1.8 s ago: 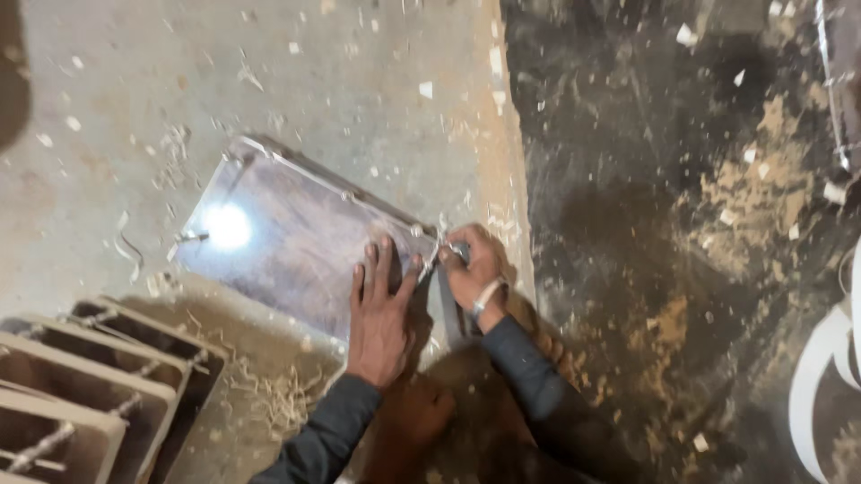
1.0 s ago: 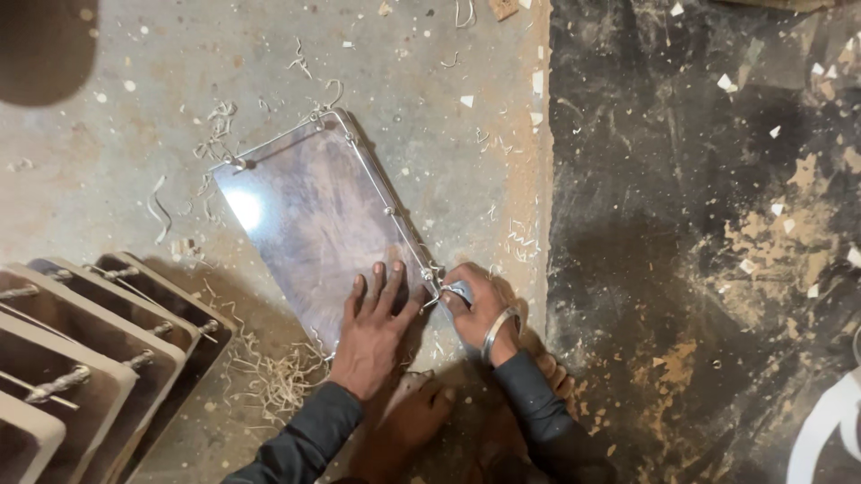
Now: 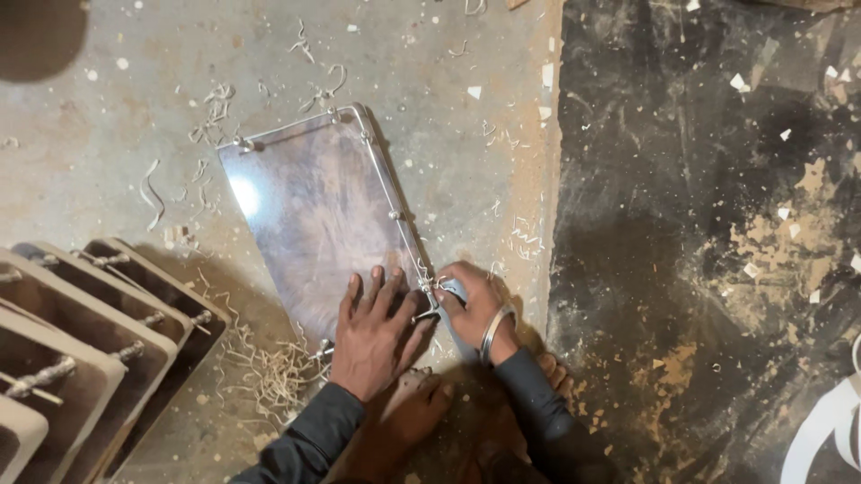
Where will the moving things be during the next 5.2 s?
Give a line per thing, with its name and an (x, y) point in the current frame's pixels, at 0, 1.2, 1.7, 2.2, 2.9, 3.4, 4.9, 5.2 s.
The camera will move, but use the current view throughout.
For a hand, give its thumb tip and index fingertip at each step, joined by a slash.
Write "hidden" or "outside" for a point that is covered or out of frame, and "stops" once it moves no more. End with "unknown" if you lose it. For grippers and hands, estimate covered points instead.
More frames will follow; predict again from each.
flat slotted steel scraper blade: (460, 320) (454, 320) (452, 322) (456, 323) (455, 320) (454, 294) (454, 324) (454, 321)
left hand: (423, 324)/(414, 292) (400, 328)/(407, 315) (408, 336)/(407, 311) stops
right hand: (441, 292)/(441, 279) (439, 288)/(433, 277) (436, 289)/(433, 277) (436, 288)/(437, 280) (443, 285)/(437, 274) (430, 255)/(434, 245) (439, 290)/(439, 281) (438, 288)/(437, 279)

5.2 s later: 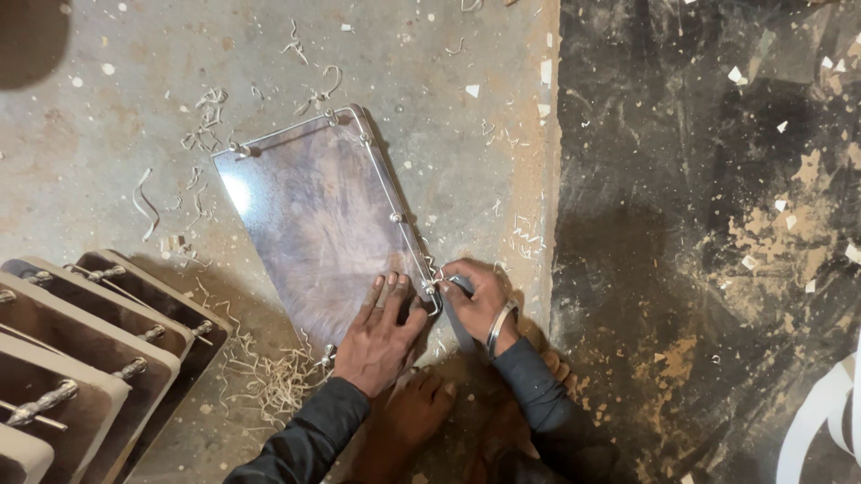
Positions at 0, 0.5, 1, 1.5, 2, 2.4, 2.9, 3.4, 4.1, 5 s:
glossy wood-grain shelf with metal rail: (326, 231) (325, 228) (322, 229) (322, 233) (318, 240) (320, 255) (322, 256) (323, 256) (324, 257) (318, 272)
flat slotted steel scraper blade: (460, 317) (464, 303) (468, 307) (435, 256) (433, 267) (438, 297) (432, 304) (427, 308) (428, 275) (425, 261)
left hand: (418, 332)/(416, 311) (413, 330)/(416, 311) (414, 331)/(413, 309) (405, 333)/(409, 314) (410, 347)/(405, 321) (394, 370)/(395, 338) (414, 309)/(388, 259) (410, 315)/(389, 265) (414, 320)/(393, 270) (386, 352)/(378, 307)
right hand: (443, 285)/(441, 276) (433, 265)/(433, 256) (428, 264)/(436, 253) (401, 226)/(407, 211) (407, 233)/(410, 220) (409, 254)/(410, 241) (404, 249)/(406, 238) (411, 250)/(407, 239) (401, 219)/(403, 209) (401, 204)/(402, 194)

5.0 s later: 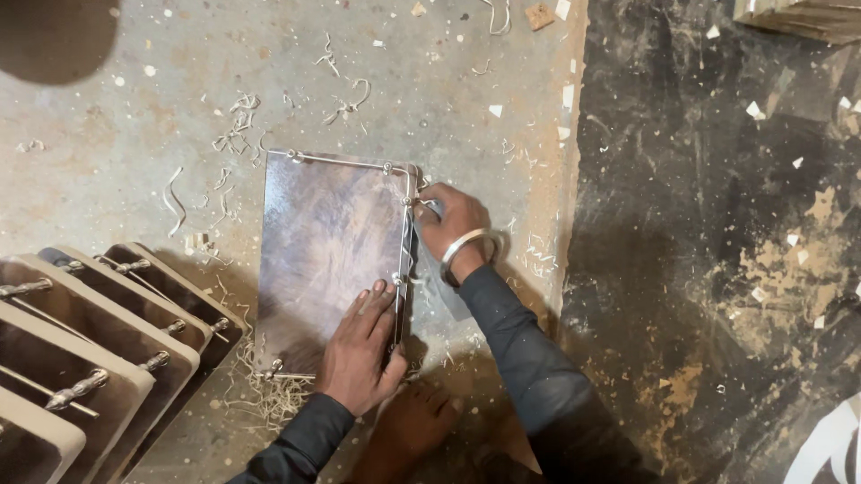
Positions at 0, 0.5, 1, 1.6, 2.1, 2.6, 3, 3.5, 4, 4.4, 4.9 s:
glossy wood-grain shelf with metal rail: (335, 269) (335, 267) (337, 265) (334, 266) (336, 295) (335, 296) (336, 294) (333, 295) (333, 294) (333, 294) (368, 288)
flat slotted steel scraper blade: (440, 265) (437, 264) (436, 268) (436, 219) (460, 304) (442, 321) (438, 319) (438, 301) (453, 274) (460, 298) (512, 335)
left hand: (396, 352)/(391, 307) (396, 353)/(391, 309) (398, 351)/(393, 303) (395, 352)/(388, 300) (374, 394)/(381, 345) (407, 304)/(401, 255) (404, 317)/(411, 270) (403, 316)/(411, 271) (401, 316)/(409, 274) (401, 318)/(411, 271) (429, 336)/(447, 304)
right hand: (420, 207)/(421, 197) (423, 212)/(424, 202) (429, 208)/(428, 198) (420, 170)/(422, 160) (447, 250)/(450, 239) (434, 261)/(442, 254) (440, 262)/(441, 254) (441, 241)/(448, 236) (442, 212)/(450, 207) (441, 247)/(439, 219) (487, 285)/(489, 252)

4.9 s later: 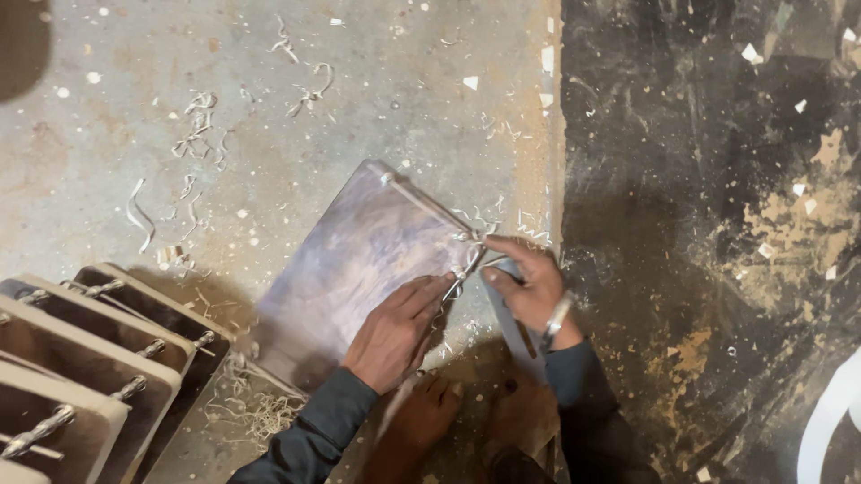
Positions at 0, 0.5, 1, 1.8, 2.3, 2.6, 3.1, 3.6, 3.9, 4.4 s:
glossy wood-grain shelf with metal rail: (359, 285) (343, 255) (336, 250) (326, 256) (325, 257) (323, 254) (327, 257) (334, 256) (327, 258) (334, 278)
flat slotted steel scraper blade: (514, 319) (495, 330) (501, 302) (488, 295) (486, 282) (478, 260) (478, 249) (482, 233) (459, 210) (488, 289)
left hand: (428, 329)/(443, 294) (411, 319)/(423, 291) (434, 299)/(442, 249) (409, 303)/(429, 252) (412, 304)/(432, 249) (406, 303)/(432, 246) (417, 304)/(432, 249) (421, 306)/(437, 249) (416, 310)/(431, 253) (401, 358)/(432, 296)
right hand: (484, 270)/(483, 236) (482, 277)/(485, 265) (479, 257)/(484, 242) (465, 252)/(466, 239) (462, 237)/(465, 228) (450, 216)/(453, 209) (450, 217)/(455, 205) (452, 201)/(451, 188) (429, 177)/(429, 165) (459, 248)/(461, 239)

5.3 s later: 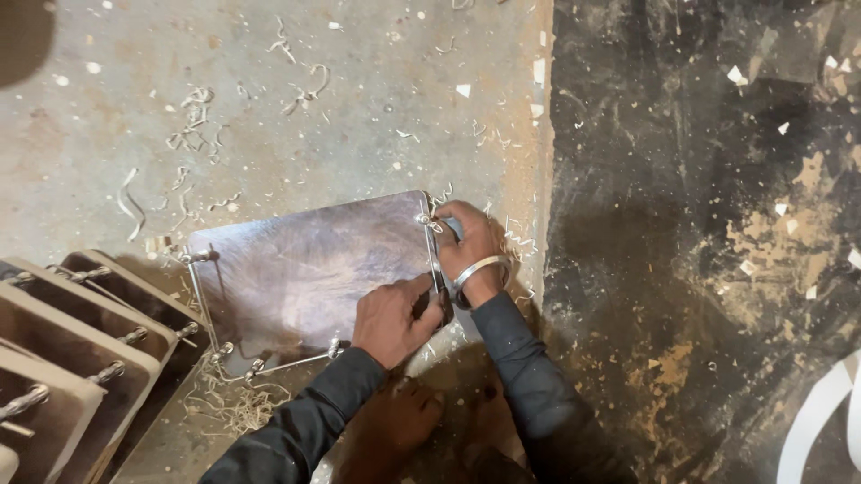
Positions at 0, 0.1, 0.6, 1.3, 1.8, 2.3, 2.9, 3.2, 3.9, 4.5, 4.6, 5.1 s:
glossy wood-grain shelf with metal rail: (318, 282) (317, 281) (318, 281) (318, 282) (319, 283) (319, 284) (317, 285) (316, 285) (315, 287) (316, 286) (318, 285) (341, 282)
flat slotted steel scraper blade: (453, 269) (454, 269) (466, 267) (493, 257) (472, 253) (498, 287) (461, 279) (460, 277) (454, 265) (448, 214) (452, 225) (500, 304)
left hand: (440, 303)/(437, 285) (439, 306)/(436, 281) (438, 299)/(430, 277) (443, 299)/(428, 285) (444, 300)/(426, 284) (443, 300)/(423, 262) (450, 296)/(423, 260) (450, 295)/(428, 262) (448, 293)/(425, 264) (452, 288)/(426, 255) (454, 292)/(428, 259) (446, 348)/(447, 298)
right hand: (441, 228)/(439, 216) (442, 225)/(438, 214) (465, 201)/(463, 194) (458, 214)/(468, 203) (438, 231)/(445, 221) (468, 237)/(474, 214) (445, 226)/(441, 214) (445, 222)/(440, 211) (435, 210)/(430, 203) (424, 200)/(424, 182) (426, 205)/(426, 189) (471, 255)/(473, 243)

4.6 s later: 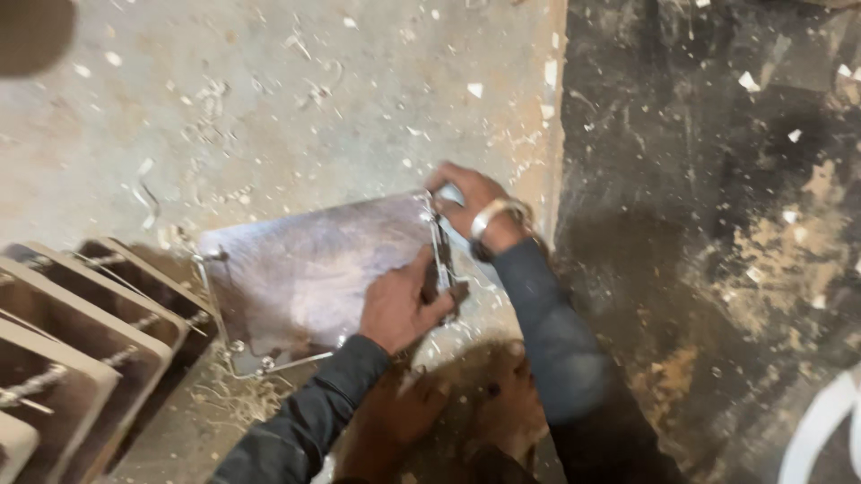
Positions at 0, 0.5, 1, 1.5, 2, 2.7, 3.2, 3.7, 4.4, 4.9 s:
glossy wood-grain shelf with metal rail: (326, 281) (348, 279) (348, 280) (353, 280) (352, 278) (357, 268) (367, 219) (370, 218) (364, 204) (355, 162)
flat slotted steel scraper blade: (460, 226) (505, 305) (508, 297) (499, 243) (455, 227) (485, 234) (514, 321) (467, 225) (511, 321) (481, 317)
left hand: (460, 292)/(435, 258) (450, 348)/(453, 298) (456, 352)/(450, 312) (457, 350)/(454, 306) (456, 350)/(455, 299) (456, 336)/(454, 313) (414, 343)/(427, 309) (436, 344)/(433, 311) (450, 299)/(453, 305) (441, 252)/(441, 233)
right hand: (435, 205)/(435, 190) (478, 256)/(480, 244) (473, 257)/(481, 247) (471, 256)/(475, 236) (434, 249)/(432, 222) (456, 244)/(457, 226) (474, 273)/(482, 266) (437, 201)/(451, 186) (511, 276)/(511, 259) (486, 268)/(484, 260)

